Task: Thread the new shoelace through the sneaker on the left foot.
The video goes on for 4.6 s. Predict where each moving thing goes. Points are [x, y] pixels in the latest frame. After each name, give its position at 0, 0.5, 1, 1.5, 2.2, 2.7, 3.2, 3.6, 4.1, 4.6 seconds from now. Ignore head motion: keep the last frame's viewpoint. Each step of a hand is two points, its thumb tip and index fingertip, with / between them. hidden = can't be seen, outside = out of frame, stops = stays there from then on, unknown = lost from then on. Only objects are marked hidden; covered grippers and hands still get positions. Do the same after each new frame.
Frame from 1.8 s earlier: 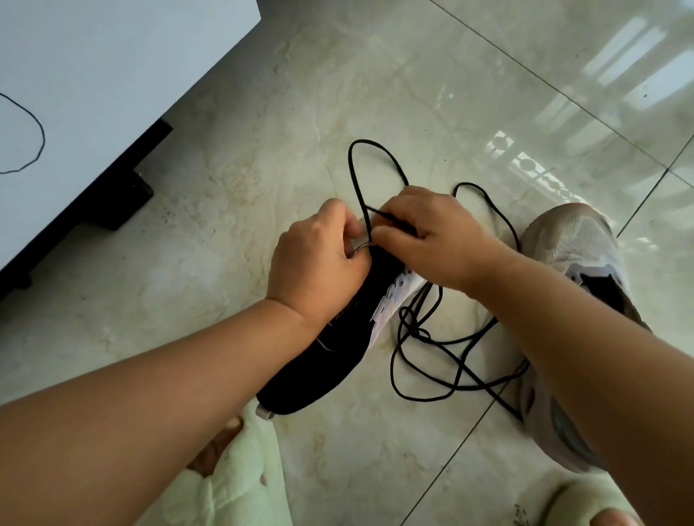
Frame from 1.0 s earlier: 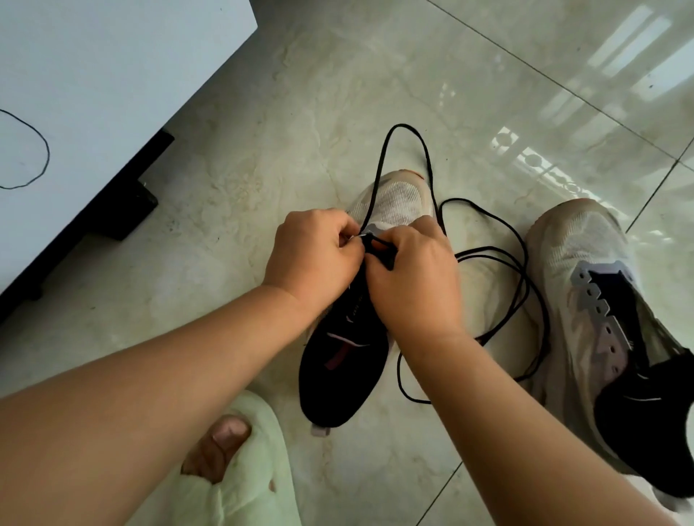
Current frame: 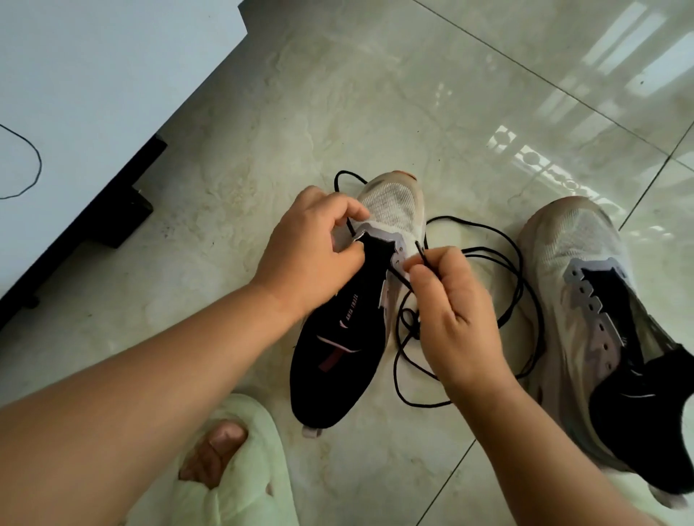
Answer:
white and black sneaker: [356, 304] [357, 307] [357, 307] [358, 307] [374, 307] [379, 311] [373, 311] [371, 308] [368, 329] [368, 326]
black shoelace: [418, 258] [423, 241] [411, 248] [407, 248] [411, 246] [407, 261] [412, 250] [396, 244] [420, 239] [423, 237]
left hand: [361, 239]/[371, 216] [377, 250]/[392, 249] [393, 251]/[385, 247] [396, 249]/[391, 243] [400, 242]/[393, 242] [396, 250]/[391, 246] [386, 253]/[388, 244] [375, 244]/[371, 241] [376, 303]/[396, 273] [387, 288]/[388, 288]
right hand: [407, 262]/[402, 272] [427, 245]/[415, 225] [427, 236]/[409, 239] [422, 240]/[409, 238] [415, 232]/[401, 232] [408, 247]/[391, 248] [386, 251]/[402, 242] [412, 247]/[426, 233] [396, 240]/[385, 224] [403, 241]/[389, 227]

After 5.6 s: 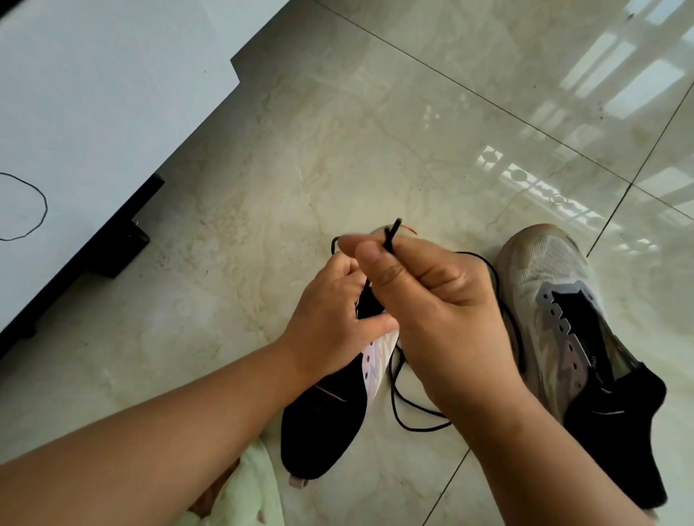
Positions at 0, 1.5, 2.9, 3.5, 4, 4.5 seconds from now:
white and black sneaker: [352, 369] [353, 370] [353, 348] [346, 336] [349, 353] [352, 340]
black shoelace: [388, 241] [393, 287] [402, 255] [386, 250] [396, 236] [445, 265]
left hand: [398, 299]/[396, 274] [400, 334]/[382, 289] [384, 301]/[392, 251] [374, 272]/[363, 272] [377, 312]/[362, 269] [382, 305]/[371, 262]
right hand: [363, 247]/[344, 262] [389, 283]/[380, 286] [412, 258]/[396, 244] [372, 304]/[373, 284] [360, 282]/[364, 301] [388, 287]/[377, 284]

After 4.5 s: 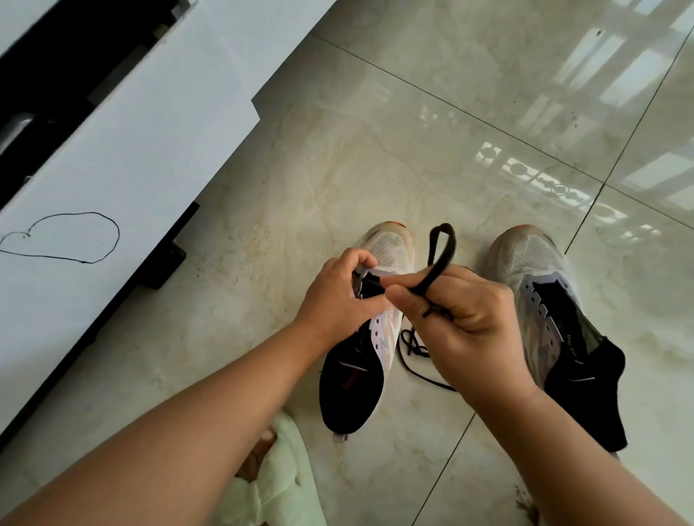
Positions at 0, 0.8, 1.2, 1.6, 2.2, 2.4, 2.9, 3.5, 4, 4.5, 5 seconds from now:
white and black sneaker: [367, 331] [367, 330] [365, 331] [358, 350] [371, 358] [389, 358] [396, 354] [399, 351] [389, 345] [371, 352] [378, 345]
black shoelace: [436, 266] [421, 297] [409, 292] [389, 295] [416, 314] [440, 320] [449, 322] [449, 313] [425, 284] [419, 264] [411, 278]
left hand: [390, 300]/[379, 265] [363, 257]/[348, 235] [348, 217]/[358, 244] [344, 258]/[346, 263] [392, 260]/[379, 275] [414, 255]/[394, 242] [395, 226]/[393, 222] [478, 218]/[432, 227] [441, 197]/[404, 193] [428, 234]/[427, 243] [388, 322]/[391, 271]
right hand: [394, 285]/[385, 283] [384, 292]/[404, 314] [391, 321]/[388, 309] [380, 341]/[361, 297] [402, 359]/[398, 310] [415, 368]/[419, 310] [426, 359]/[429, 303] [427, 358]/[431, 302] [402, 338]/[414, 296] [392, 319]/[388, 282] [396, 302]/[398, 314]

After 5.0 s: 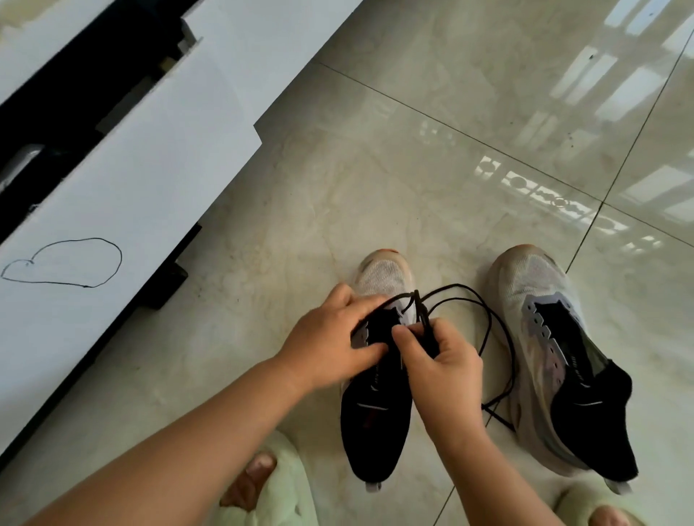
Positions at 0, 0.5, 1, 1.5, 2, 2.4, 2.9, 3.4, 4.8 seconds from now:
white and black sneaker: [380, 369] [381, 382] [373, 354] [368, 346] [366, 348] [364, 350] [364, 350] [364, 350] [375, 351]
black shoelace: [412, 300] [424, 322] [419, 334] [430, 359] [413, 331] [392, 321] [345, 292] [350, 288] [438, 289]
left hand: [389, 344]/[392, 292] [391, 326]/[387, 293] [372, 296]/[370, 271] [364, 293]/[365, 265] [372, 296]/[367, 282] [358, 324]/[357, 322] [328, 287]/[325, 269] [302, 278]/[308, 266] [388, 318]/[389, 304]
right hand: [397, 325]/[399, 338] [404, 355]/[411, 381] [404, 371]/[414, 402] [435, 384]/[449, 414] [413, 373]/[440, 344] [420, 349]/[432, 286] [385, 306]/[390, 323] [409, 299]/[412, 316] [409, 313]/[404, 308]

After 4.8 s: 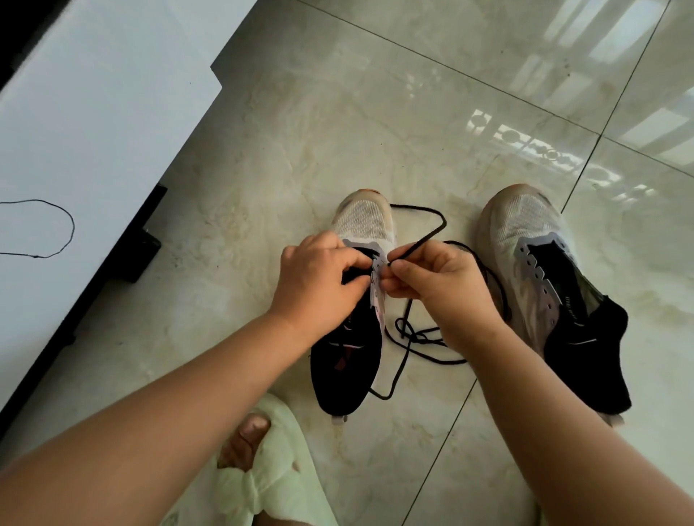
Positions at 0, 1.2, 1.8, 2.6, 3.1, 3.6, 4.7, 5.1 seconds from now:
black shoelace: [425, 236] [428, 246] [421, 249] [368, 244] [355, 232] [367, 221] [328, 261] [381, 223]
left hand: [374, 271]/[374, 257] [383, 268]/[383, 260] [375, 267]/[375, 267] [328, 257]/[329, 259] [317, 236]/[338, 242] [347, 266]/[344, 268] [292, 252]/[283, 262] [367, 282]/[374, 250]
right hand: [396, 264]/[390, 258] [395, 267]/[397, 274] [379, 281]/[388, 279] [382, 200]/[371, 188] [373, 275]/[382, 270] [369, 283]/[383, 288] [382, 287]/[394, 305] [377, 288]/[392, 306]

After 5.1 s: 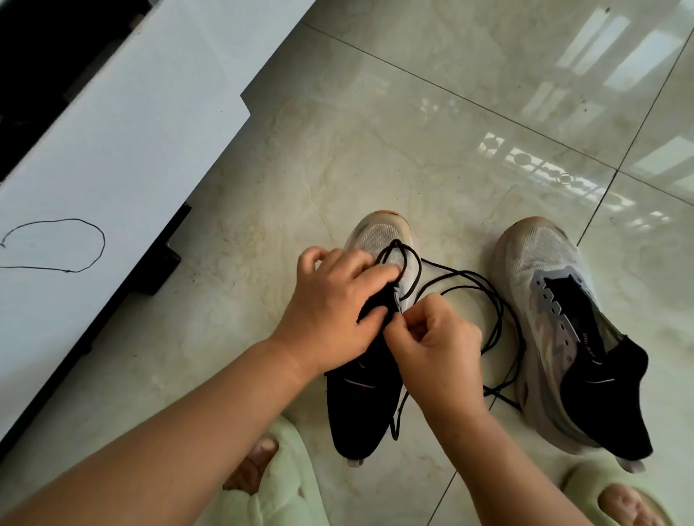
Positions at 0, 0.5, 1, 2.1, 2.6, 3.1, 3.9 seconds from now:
white and black sneaker: [374, 342] [374, 342] [380, 333] [387, 320] [387, 321] [377, 328] [382, 331]
black shoelace: [399, 252] [392, 252] [386, 255] [348, 298] [283, 285] [351, 291] [389, 288]
left hand: [383, 309]/[390, 277] [387, 287]/[374, 292] [376, 292]/[386, 266] [335, 305]/[326, 310] [386, 293]/[375, 298] [339, 253]/[335, 282] [392, 306]/[356, 287]
right hand: [392, 315]/[408, 335] [396, 308]/[409, 328] [401, 303]/[413, 325] [418, 290]/[425, 307] [414, 286]/[423, 303] [382, 302]/[380, 303] [396, 279]/[401, 267]

